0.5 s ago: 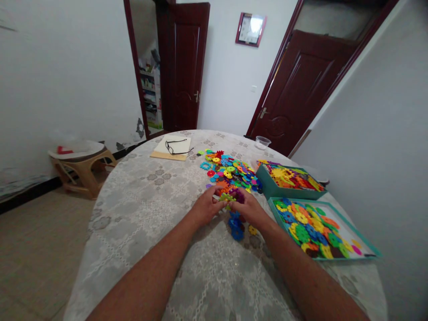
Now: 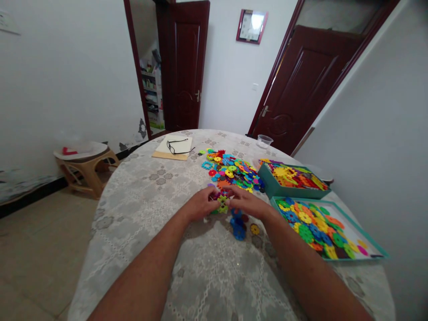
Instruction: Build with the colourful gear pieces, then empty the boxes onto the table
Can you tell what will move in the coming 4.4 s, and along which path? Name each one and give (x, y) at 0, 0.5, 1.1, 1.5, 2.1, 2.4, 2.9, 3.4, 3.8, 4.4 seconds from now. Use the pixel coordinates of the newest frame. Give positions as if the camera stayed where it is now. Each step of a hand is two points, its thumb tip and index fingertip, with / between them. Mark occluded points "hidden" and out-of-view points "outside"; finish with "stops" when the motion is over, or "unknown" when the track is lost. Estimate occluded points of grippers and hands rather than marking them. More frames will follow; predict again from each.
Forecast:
lime green gear: (223, 204) (213, 189) (215, 191) (215, 190) (215, 189) (221, 187) hidden hidden hidden hidden
orange gear: hidden (225, 185) (224, 186) (224, 187) (225, 187) (229, 192) (230, 193) (240, 199) (296, 164) hidden
left hand: (219, 204)/(218, 202) (208, 190)/(206, 190) (216, 191)/(211, 190) (213, 190)/(210, 189) (215, 188)/(214, 187) (220, 189)/(217, 186) (222, 201)/(229, 194) (231, 208)/(236, 202) (226, 203)/(228, 200) (226, 204)/(227, 201)
right hand: (226, 204)/(221, 190) (234, 196)/(234, 189) (227, 186)/(230, 186) (226, 188)/(227, 189) (225, 195)/(226, 196) (227, 190)/(226, 188) (233, 191)/(226, 193) (243, 203)/(237, 197) (297, 167)/(298, 164) (305, 171)/(305, 167)

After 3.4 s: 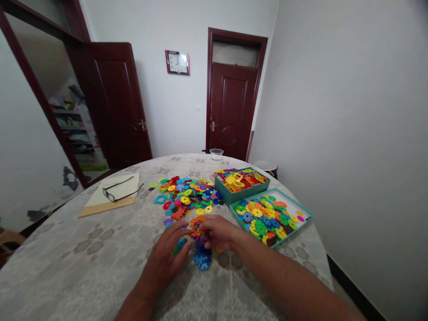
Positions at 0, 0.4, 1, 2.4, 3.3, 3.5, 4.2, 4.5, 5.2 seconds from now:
orange gear: (197, 226) (238, 172) hidden hidden hidden hidden hidden hidden hidden
bunch of colourful gear pieces: hidden hidden hidden (186, 202) (198, 252) (205, 264) (212, 257) (209, 257) (207, 255)
left hand: (188, 243)/(192, 233) (182, 239)/(185, 235) (183, 240)/(184, 235) (191, 258)/(180, 226) (196, 260)/(189, 235) (198, 267)/(195, 243) (176, 257)/(181, 248) (164, 267)/(176, 242) (188, 262)/(189, 246)
right hand: (199, 230)/(193, 226) (239, 175)/(239, 172) (250, 173)/(249, 169) (191, 193)/(196, 189) (207, 250)/(204, 233) (216, 271)/(209, 242) (230, 236)/(219, 229) (230, 241)/(218, 234) (224, 266)/(219, 249)

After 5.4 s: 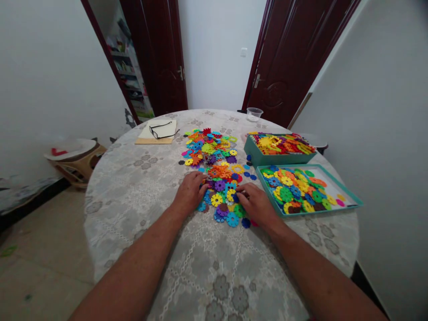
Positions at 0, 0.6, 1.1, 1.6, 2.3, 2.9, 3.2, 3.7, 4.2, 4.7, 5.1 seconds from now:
small yellow snowflake disc: (231, 195) (233, 202) (233, 202) (233, 202) (234, 206) (240, 200) (240, 195) (241, 192) (235, 195) hidden hidden
left hand: (207, 184)/(208, 179) (227, 221)/(227, 198) (218, 206)/(224, 197) (223, 204)/(224, 195) (231, 212)/(234, 199) (230, 203)/(232, 202) (227, 200)/(228, 197) (224, 192)/(225, 187) (223, 191)/(227, 185) (215, 201)/(224, 180) (222, 195)/(225, 181)
right hand: (239, 194)/(235, 192) (247, 214)/(245, 208) (244, 205)/(241, 201) (243, 207)/(243, 208) (247, 214)/(245, 209) (241, 206)/(241, 203) (241, 201)/(243, 203) (241, 199)/(239, 200) (236, 200)/(234, 201) (303, 177)/(303, 174) (242, 198)/(239, 193)

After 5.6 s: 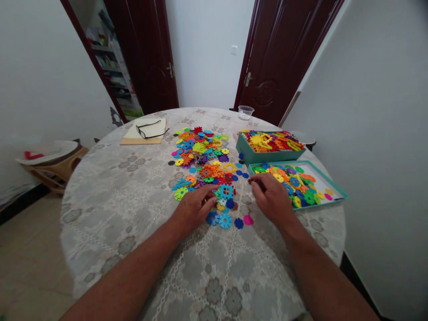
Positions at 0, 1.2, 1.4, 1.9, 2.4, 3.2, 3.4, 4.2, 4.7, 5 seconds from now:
large light blue gear: (226, 192) (227, 193) (229, 190) (228, 193) (242, 174) (255, 140) hidden hidden hidden hidden
light blue gear: hidden hidden hidden (196, 182) (190, 179) (192, 179) (192, 180) (208, 177) hidden hidden
left hand: (215, 199)/(219, 188) (182, 190)/(186, 185) (180, 184)/(183, 184) (193, 184)/(197, 180) (190, 180)/(192, 178) (189, 182)/(193, 178) (189, 182)/(192, 179) (194, 185)/(198, 179) (174, 186)/(182, 178) (177, 193)/(183, 182)
right hand: (254, 183)/(249, 182) (231, 193)/(227, 190) (233, 191)/(231, 189) (232, 193)/(229, 190) (250, 176)/(247, 169) (258, 143)/(258, 139) (257, 147)/(256, 146) (218, 178)/(218, 184) (256, 122)/(255, 117) (219, 180)/(215, 179)

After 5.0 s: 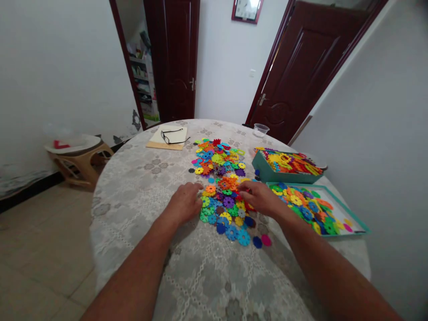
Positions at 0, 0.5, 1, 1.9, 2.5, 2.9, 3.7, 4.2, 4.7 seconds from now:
orange gear: (227, 185) (224, 185) (231, 189) (257, 176) (284, 163) hidden hidden hidden hidden
purple gear: hidden hidden (220, 197) (215, 184) (214, 183) (213, 186) stops
large yellow gear: hidden hidden hidden hidden hidden (237, 184) (245, 188) (250, 190) (257, 190)
left hand: (198, 199)/(204, 190) (205, 201)/(208, 197) (217, 201)/(221, 191) (210, 188)/(211, 188) (208, 185)/(211, 185) (209, 185)/(212, 186) stops
right hand: (241, 193)/(236, 191) (232, 188)/(225, 183) (235, 194)/(234, 193) (264, 173)/(261, 177) (286, 163)/(285, 158) (251, 197)/(242, 187) (252, 191)/(252, 192) (257, 189)/(260, 192) (264, 188)/(264, 191)

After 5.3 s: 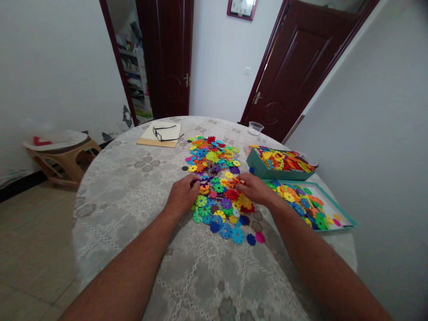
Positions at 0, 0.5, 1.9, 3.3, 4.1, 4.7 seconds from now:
right hand: (238, 185)/(237, 187) (233, 188)/(230, 180) (220, 201)/(220, 204) (217, 193)/(210, 187) (228, 200)/(215, 189) (224, 200)/(216, 187)

